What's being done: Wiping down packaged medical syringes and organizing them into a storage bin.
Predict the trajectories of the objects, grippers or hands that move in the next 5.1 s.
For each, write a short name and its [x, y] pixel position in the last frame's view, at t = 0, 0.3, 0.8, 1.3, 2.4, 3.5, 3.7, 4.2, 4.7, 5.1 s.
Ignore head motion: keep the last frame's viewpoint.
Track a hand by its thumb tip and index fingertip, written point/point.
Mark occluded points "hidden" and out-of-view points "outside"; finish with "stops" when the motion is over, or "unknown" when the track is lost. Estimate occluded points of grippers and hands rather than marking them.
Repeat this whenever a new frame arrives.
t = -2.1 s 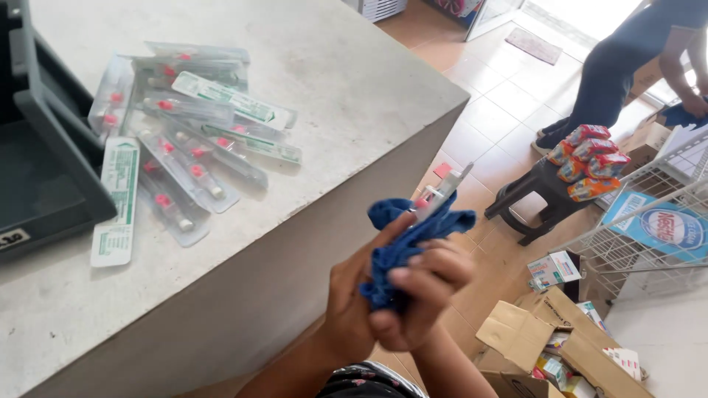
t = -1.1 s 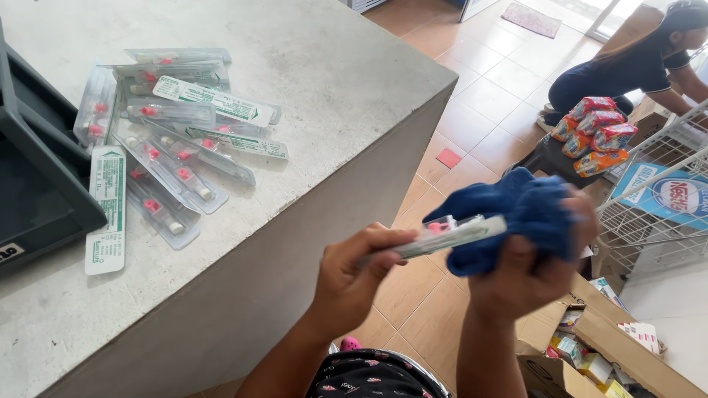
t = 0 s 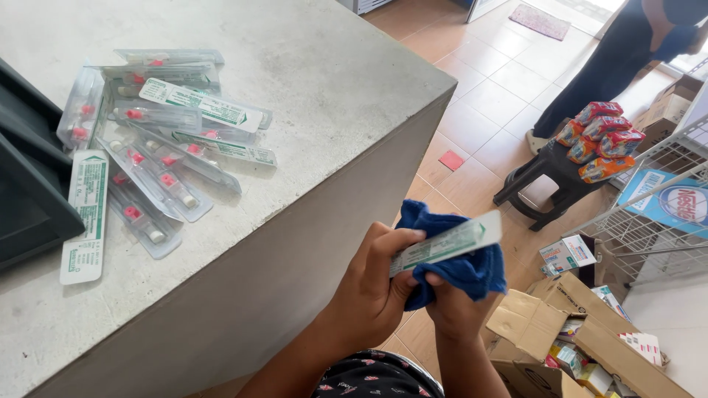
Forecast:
blue cloth: [459, 269] [471, 266] [505, 243] [460, 245] [461, 245] [406, 253] [379, 262] [394, 240] [400, 266] [428, 252]
packaged syringe with pink cap: [446, 245] [466, 241] [411, 228] [422, 236] [419, 230] [426, 224] [400, 217] [402, 200] [352, 203] [398, 232]
left hand: [420, 272]/[418, 239] [429, 271]/[450, 235] [382, 264]/[398, 226] [387, 267]/[412, 232] [371, 247]/[397, 220] [354, 262]/[398, 227] [335, 251]/[380, 213] [367, 253]/[396, 225] [367, 234]/[371, 204] [407, 265]/[404, 238]
right hand: [438, 277]/[458, 229] [464, 270]/[471, 238] [525, 248]/[525, 213] [481, 218]/[481, 202] [466, 247]/[512, 230] [408, 266]/[413, 261] [385, 283]/[380, 275] [394, 260]/[390, 252] [416, 280]/[404, 258] [432, 279]/[434, 255]

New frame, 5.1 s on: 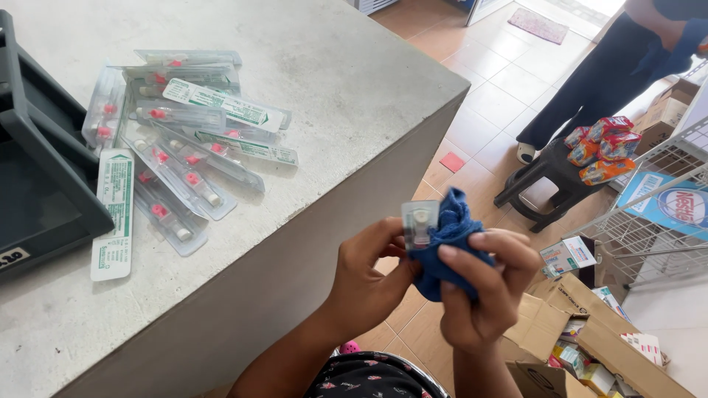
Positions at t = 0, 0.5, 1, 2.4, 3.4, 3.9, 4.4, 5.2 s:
blue cloth: [451, 245] [447, 232] [444, 245] [461, 237] [425, 254] [428, 235] [439, 244] [440, 233]
packaged syringe with pink cap: [420, 227] [406, 220] [418, 215] [382, 220] [384, 208] [393, 238] [365, 219] [353, 249]
left hand: [430, 259]/[427, 232] [419, 256]/[427, 215] [429, 240]/[424, 221] [386, 237]/[385, 214] [386, 228]/[376, 173] [407, 265]/[398, 192] [382, 229]/[366, 181] [410, 246]/[404, 222]
right hand: [455, 272]/[458, 248] [435, 245]/[437, 238] [422, 255]/[438, 250] [444, 241]/[461, 232] [416, 260]/[431, 247] [409, 244]/[425, 240] [430, 259]/[455, 241] [458, 231]/[480, 201]

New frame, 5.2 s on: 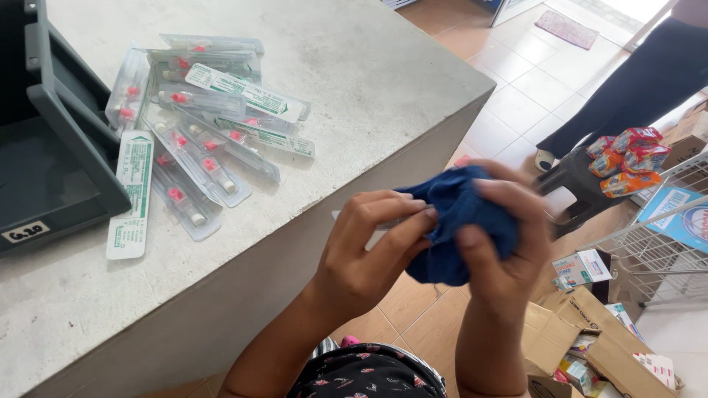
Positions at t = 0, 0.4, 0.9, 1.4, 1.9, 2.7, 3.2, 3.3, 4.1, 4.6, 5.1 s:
blue cloth: [462, 223] [464, 232] [294, 264] [150, 270] [105, 162] [113, 154] [102, 143] [86, 173] [180, 294] [304, 213] [238, 246]
packaged syringe with pink cap: [376, 230] [411, 214] [263, 210] outside [95, 173] [110, 161] [91, 146] stops
packaged syringe with pink cap: [131, 195] [131, 195] [131, 195] [131, 195] [131, 195] [131, 195] [131, 195] [132, 216] [221, 201] [239, 232] [261, 201]
left hand: [429, 235]/[427, 209] [425, 236]/[423, 212] [233, 234]/[229, 202] outside [42, 116]/[22, 99] [80, 114]/[57, 90] [152, 275]/[122, 242] [164, 263]/[132, 241] [154, 314]/[152, 280] [200, 285]/[194, 281] [204, 272]/[186, 234]
right hand: [482, 223]/[507, 194] [466, 221]/[499, 201] [280, 282]/[282, 247] [148, 314]/[114, 289] [76, 172]/[55, 128] [105, 176]/[67, 138] [98, 160]/[104, 129] [62, 197]/[113, 151] [179, 320]/[173, 316] [302, 229]/[311, 197] [233, 278]/[225, 272]

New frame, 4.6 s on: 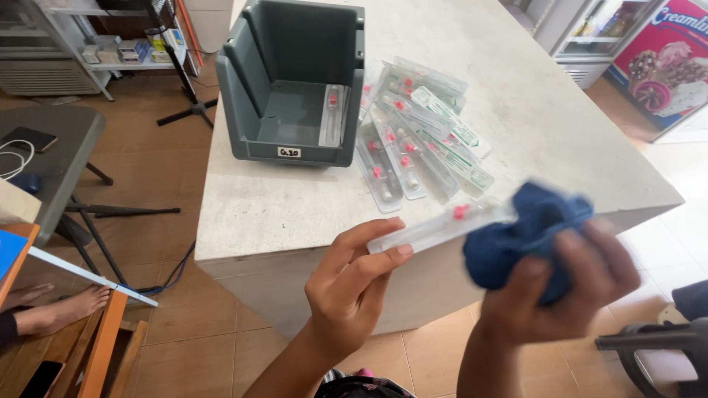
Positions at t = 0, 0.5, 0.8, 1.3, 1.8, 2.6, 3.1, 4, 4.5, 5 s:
blue cloth: [525, 238] [430, 238] [483, 228] [490, 231] [504, 244] [609, 277] [572, 282] [596, 255] [564, 234] [452, 252]
packaged syringe with pink cap: [437, 228] [457, 212] [440, 205] [446, 235] [457, 247] [523, 271] [512, 268] [494, 262] [479, 263] [374, 259]
left hand: [393, 254]/[403, 248] [397, 245]/[398, 211] [398, 239]/[401, 199] [410, 252]/[421, 223] [422, 259]/[417, 207] [474, 285]/[475, 271] [500, 297]/[514, 262] [481, 277]/[486, 248] [463, 278]/[469, 246] [383, 270]/[390, 237]
right hand: [521, 250]/[535, 228] [409, 261]/[416, 253] [472, 227]/[475, 228] [454, 243]/[446, 236] [464, 257]/[464, 263] [590, 293]/[622, 279] [533, 301]/[549, 291] [590, 265]/[596, 261] [556, 238]/[574, 230] [450, 252]/[448, 235]

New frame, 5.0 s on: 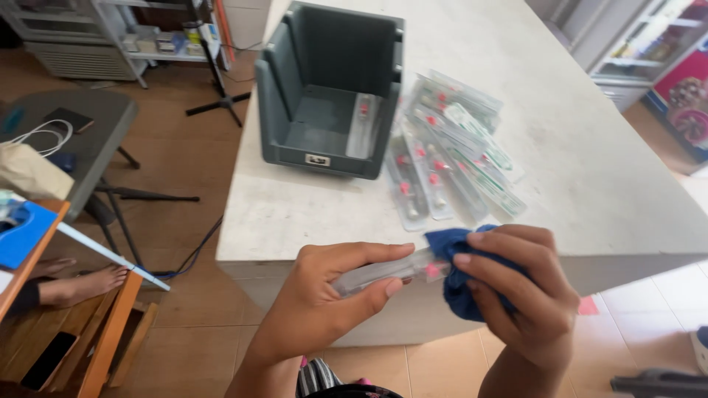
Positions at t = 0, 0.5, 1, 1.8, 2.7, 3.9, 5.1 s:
blue cloth: [470, 271] [411, 176] [380, 168] [384, 164] [506, 186] [466, 296] [501, 310]
packaged syringe with pink cap: [389, 271] [274, 104] [347, 126] [344, 110] [345, 118] stops
packaged syringe with pink cap: [407, 192] [407, 192] [407, 192] [407, 192] [407, 192] [505, 250] [538, 278]
left hand: [397, 283]/[407, 249] [282, 118]/[262, 111] [322, 97]/[323, 80] [341, 145]/[344, 138] [375, 175]/[366, 122] [447, 297]/[463, 271] [465, 313]/[486, 268]
right hand: [468, 270]/[469, 253] [430, 168]/[407, 143] [372, 154]/[369, 110] [375, 163]/[377, 118] [524, 182]/[558, 148] [461, 302]/[472, 295] [496, 313]/[511, 309]

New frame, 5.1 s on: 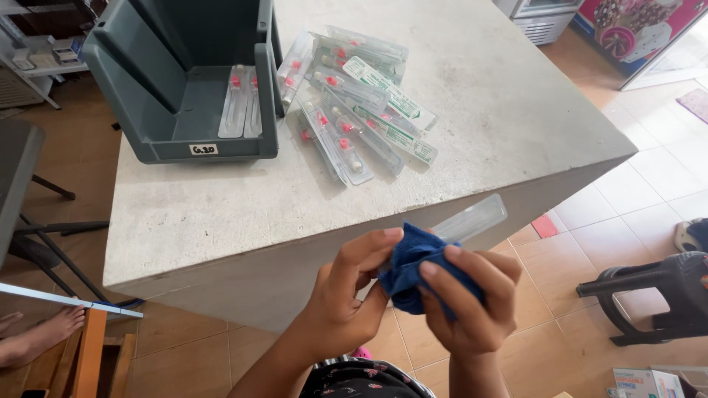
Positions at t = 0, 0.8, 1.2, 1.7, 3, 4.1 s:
blue cloth: [423, 271] [421, 278] [405, 287] [417, 288] [439, 281] [437, 281]
packaged syringe with pink cap: [454, 230] [427, 247] [426, 257] [419, 263] [411, 268] [409, 270]
left hand: [391, 282]/[393, 233] [383, 282]/[372, 223] [384, 286]/[400, 245] [381, 282]/[384, 223] [406, 282]/[380, 262] [422, 286]/[387, 269]
right hand: [420, 274]/[429, 267] [407, 282]/[410, 271] [403, 287]/[400, 265] [415, 290]/[418, 266] [447, 276]/[448, 261] [428, 274]/[438, 254]

